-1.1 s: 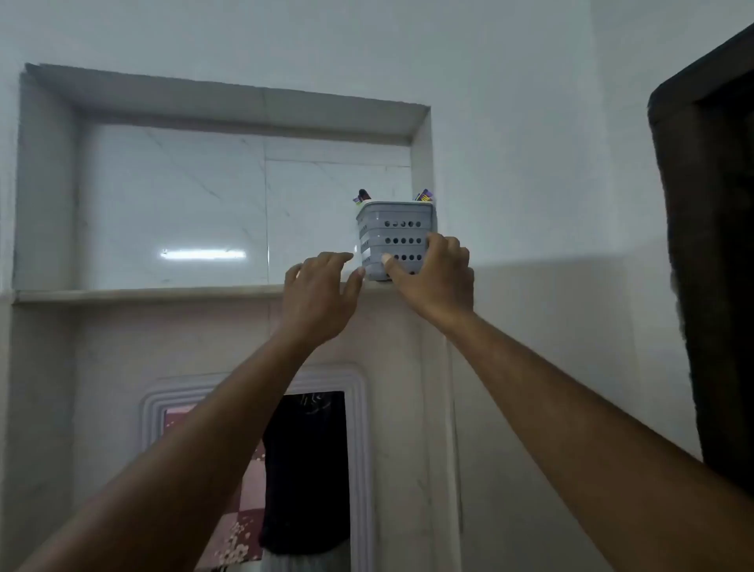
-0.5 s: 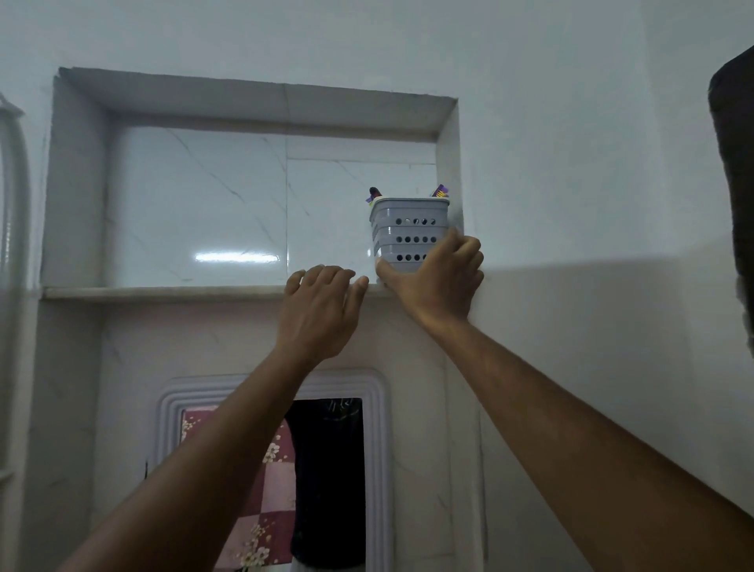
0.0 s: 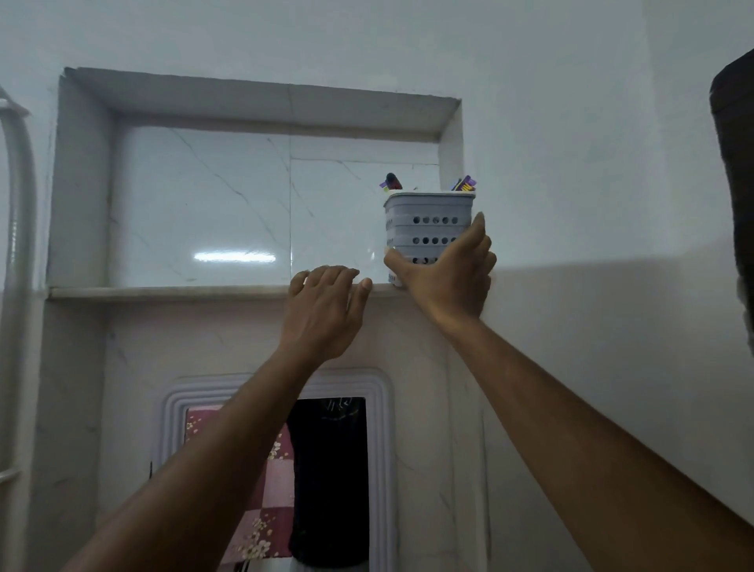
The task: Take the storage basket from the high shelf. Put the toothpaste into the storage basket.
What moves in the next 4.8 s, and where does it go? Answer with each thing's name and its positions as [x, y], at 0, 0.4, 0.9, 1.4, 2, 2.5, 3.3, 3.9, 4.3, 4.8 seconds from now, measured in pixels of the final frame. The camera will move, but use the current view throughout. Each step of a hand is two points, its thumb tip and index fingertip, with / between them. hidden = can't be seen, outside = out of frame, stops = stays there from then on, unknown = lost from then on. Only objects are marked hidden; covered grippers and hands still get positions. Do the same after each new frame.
gray perforated storage basket: [429, 236] [444, 248] [480, 441] outside outside outside outside outside outside outside
left hand: [361, 284]/[351, 276] [371, 284]/[362, 269] [367, 454]/[353, 421] outside outside outside outside outside outside outside
right hand: [387, 251]/[477, 218] [396, 259]/[483, 226] [429, 479]/[518, 407] outside outside outside outside outside outside outside

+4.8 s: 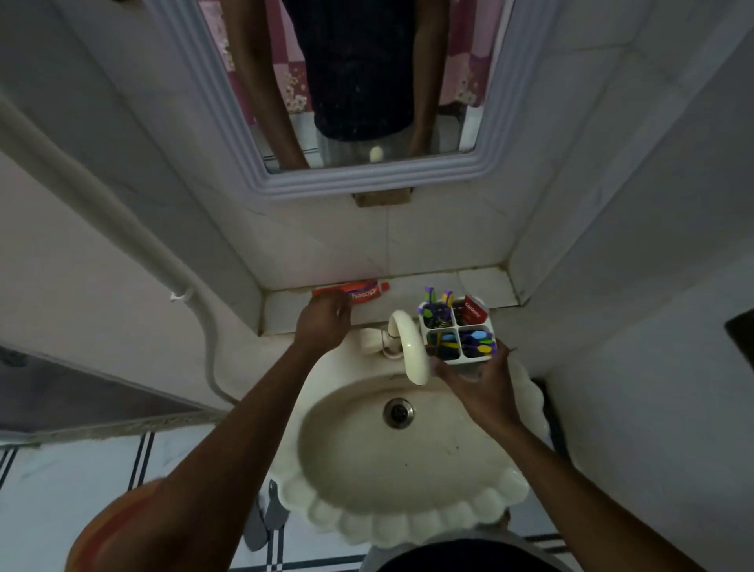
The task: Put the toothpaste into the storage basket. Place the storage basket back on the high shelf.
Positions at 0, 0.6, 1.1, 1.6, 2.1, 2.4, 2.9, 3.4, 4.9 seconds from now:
gray perforated storage basket: [457, 333] [459, 333] [470, 334] [478, 337] [475, 336] [504, 327] [701, 258] hidden hidden
small red and purple toothpaste tube with white cap: [470, 311] [470, 313] [486, 313] [492, 313] [489, 313] [521, 296] outside hidden hidden
large red toothpaste tube with red cap: [351, 291] [349, 301] [442, 303] [485, 349] [477, 340] [499, 315] outside hidden hidden
left hand: [349, 305]/[349, 304] [352, 304]/[344, 298] [408, 302]/[411, 284] [460, 333]/[476, 312] [451, 315]/[449, 312] [457, 307]/[452, 296] [570, 259]/[538, 229] unknown
right hand: [431, 364]/[477, 333] [433, 367]/[480, 337] [446, 364]/[484, 337] [454, 367]/[496, 336] [445, 365]/[502, 330] [473, 344]/[531, 312] [688, 261]/outside unknown

